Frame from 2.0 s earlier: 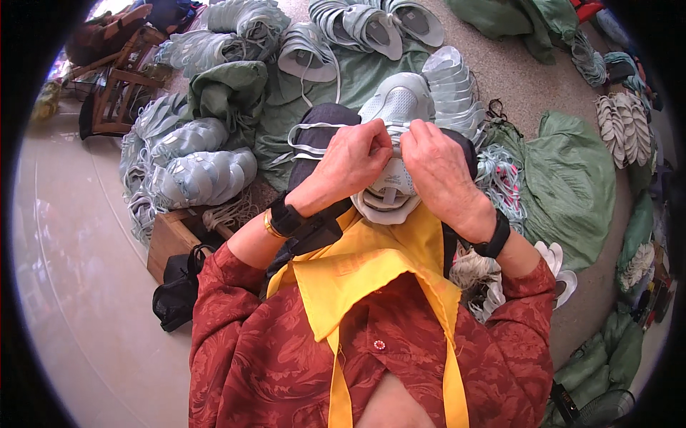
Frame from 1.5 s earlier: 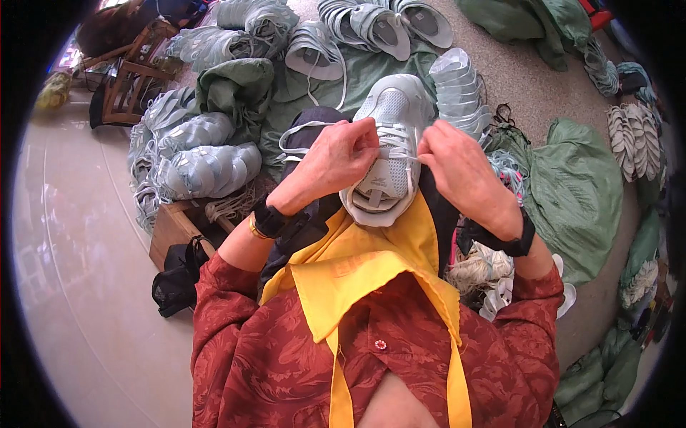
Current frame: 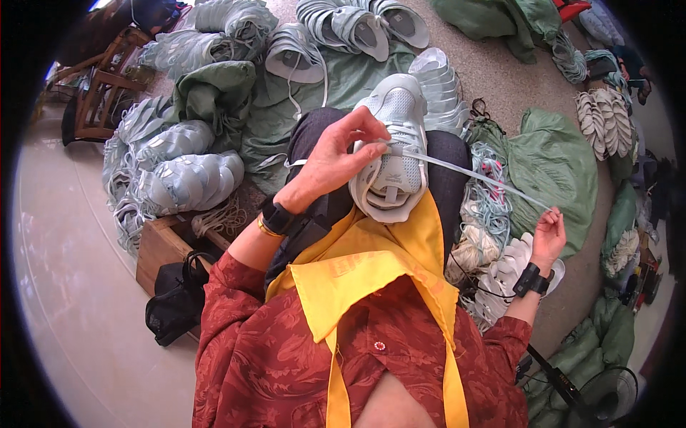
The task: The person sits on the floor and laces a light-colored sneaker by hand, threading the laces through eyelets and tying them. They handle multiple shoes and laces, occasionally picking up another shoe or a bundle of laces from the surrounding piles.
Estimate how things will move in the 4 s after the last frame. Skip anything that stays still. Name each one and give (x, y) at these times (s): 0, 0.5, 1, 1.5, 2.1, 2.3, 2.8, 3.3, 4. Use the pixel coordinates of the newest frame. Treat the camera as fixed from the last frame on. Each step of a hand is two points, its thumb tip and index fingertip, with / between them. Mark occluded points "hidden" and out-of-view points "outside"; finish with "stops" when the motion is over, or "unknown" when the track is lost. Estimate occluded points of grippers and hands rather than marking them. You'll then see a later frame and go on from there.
pale blue shoelace: (405, 150) (406, 151) (398, 151) (396, 148) (395, 144) stops
left hand: (387, 147)/(381, 139) (372, 157)/(364, 153) (358, 160)/(352, 156) (336, 156)/(329, 153) (229, 142)/(223, 139) (194, 135)/(188, 133) (155, 137)/(150, 137) (159, 136)/(153, 137) (198, 113)/(192, 111)
right hand: (561, 215)/(558, 212) (492, 191)/(495, 179) (441, 171)/(442, 163) (459, 173)/(460, 170) (512, 199)/(510, 194) (519, 200)/(517, 196) (522, 188)/(520, 184) (522, 185)/(520, 181) (517, 195)/(516, 195)

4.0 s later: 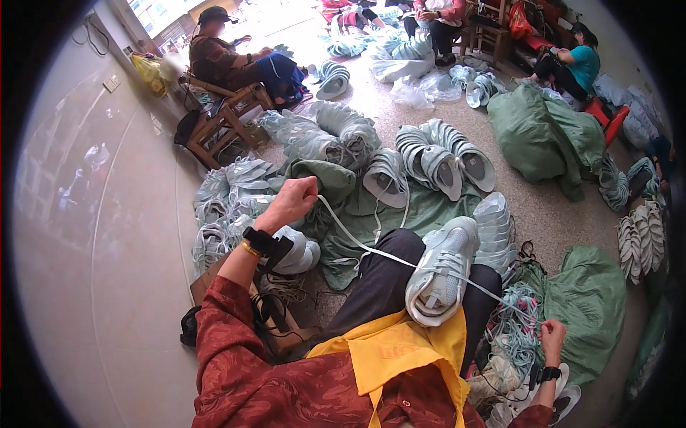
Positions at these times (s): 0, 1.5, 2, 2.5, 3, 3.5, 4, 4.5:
left hand: (314, 198)/(310, 194) (423, 263)/(420, 264) (424, 270)/(421, 267) (425, 271)/(418, 271) (425, 271)/(417, 271) (426, 270)/(415, 268) (427, 286)/(424, 271) (422, 279)/(425, 269)
right hand: (544, 325)/(543, 325) (469, 280)/(466, 273) (472, 284)/(471, 277) (473, 283)/(475, 277) (468, 284)/(471, 279) (465, 283)/(473, 278) (466, 289)/(469, 279) (466, 287)/(465, 281)

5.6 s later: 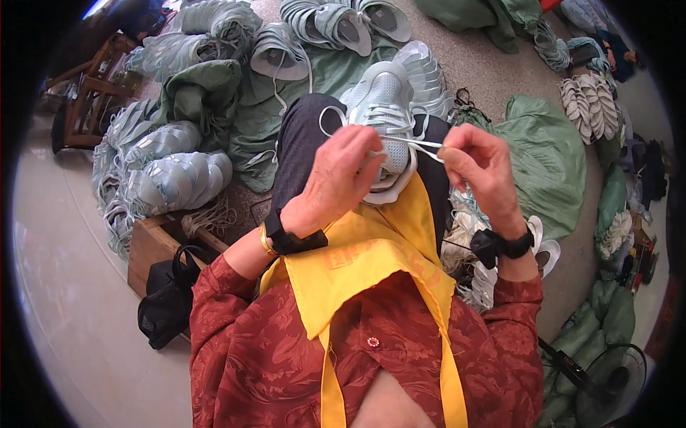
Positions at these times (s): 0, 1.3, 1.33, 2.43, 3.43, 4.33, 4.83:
left hand: (376, 156)/(374, 146) (345, 131)/(338, 127) (347, 131)/(340, 127) (351, 113)/(341, 129) (336, 134)/(328, 129) (332, 122)/(327, 122) (339, 117)/(332, 121)
right hand: (442, 152)/(445, 157) (422, 148)/(421, 141) (420, 146)/(419, 141) (413, 126)/(415, 132) (422, 160)/(424, 153) (418, 164)/(420, 166) (434, 157)/(438, 155)

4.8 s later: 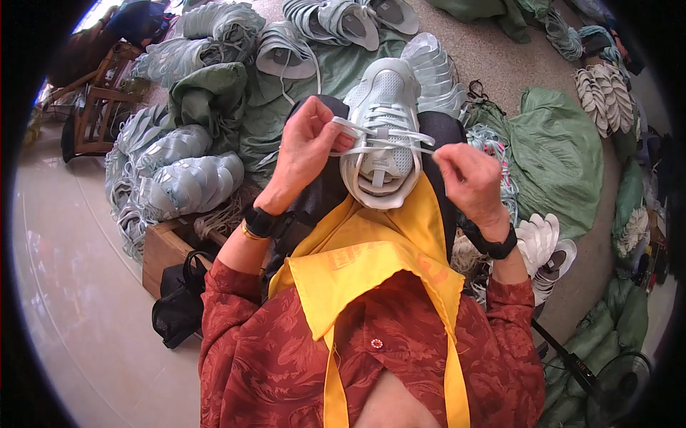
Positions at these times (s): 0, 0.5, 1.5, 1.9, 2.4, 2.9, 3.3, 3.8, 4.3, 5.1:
left hand: (339, 119)/(333, 124) (333, 114)/(328, 120) (314, 152)/(309, 149) (279, 175)/(272, 173) (332, 175)/(326, 167) (317, 162)/(317, 156) (291, 162)/(288, 159) (244, 176)/(238, 173) (234, 187)/(230, 184) (352, 160)/(345, 163)
right hand: (441, 158)/(445, 156) (427, 165)/(430, 161) (462, 165)/(463, 158) (487, 176)/(484, 170) (474, 171)/(471, 166) (475, 171)/(471, 165) (494, 184)/(490, 178) (491, 186)/(486, 182) (479, 191)/(481, 191) (431, 146)/(430, 143)

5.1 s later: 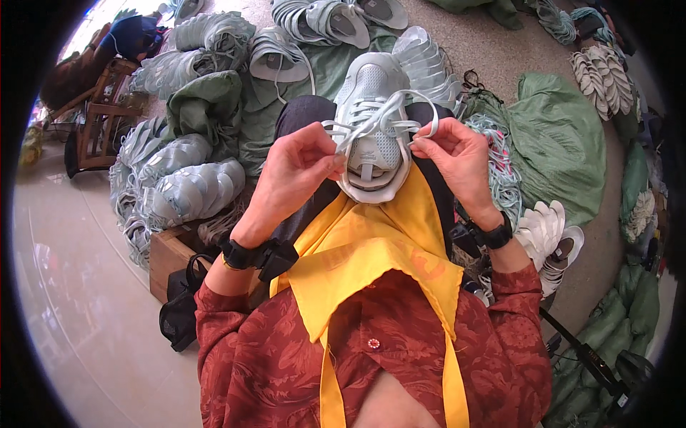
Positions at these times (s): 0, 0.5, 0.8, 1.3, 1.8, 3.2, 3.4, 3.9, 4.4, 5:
left hand: (340, 155)/(333, 159) (333, 148)/(330, 150) (333, 145)/(330, 146) (335, 141)/(329, 140) (336, 146)/(333, 144) (339, 152)/(334, 142) (337, 147)/(333, 138) (338, 150)/(333, 140) (339, 150)/(334, 141) (344, 155)/(341, 145)
right hand: (421, 137)/(420, 133) (415, 139)/(419, 138) (415, 142)/(421, 140) (418, 143)/(418, 138) (416, 143)/(418, 138) (419, 152)/(414, 141) (419, 153)/(411, 142) (375, 198)/(375, 193) (356, 151)/(359, 142) (406, 195)/(411, 195)

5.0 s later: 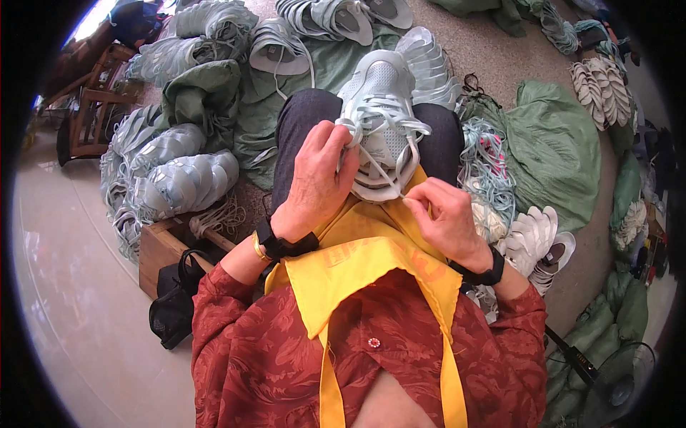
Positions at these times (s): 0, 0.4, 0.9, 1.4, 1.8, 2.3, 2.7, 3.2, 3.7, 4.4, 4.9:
pale blue shoelace: (381, 120) (382, 120) (379, 127) (376, 132) (378, 135) (376, 137) (375, 137) (368, 138) (370, 137) (374, 130) (374, 130)
left hand: (349, 151)/(347, 141) (350, 144)/(339, 145) (330, 151)/(319, 147) (320, 145)/(316, 139) (319, 148)/(313, 145) (318, 149)/(311, 147) (316, 150)/(311, 146) (311, 152)/(309, 146) (313, 154)/(312, 148) (313, 139)/(308, 138) (256, 150)/(251, 156)
right hand: (409, 195)/(415, 195) (417, 142)/(417, 140) (432, 143)/(432, 142) (442, 246)/(441, 238) (544, 240)/(533, 211) (569, 213)/(549, 182) (570, 217)/(552, 190) (570, 226)/(557, 203) (569, 228)/(558, 211) (490, 243)/(498, 234) (499, 239)/(505, 234)

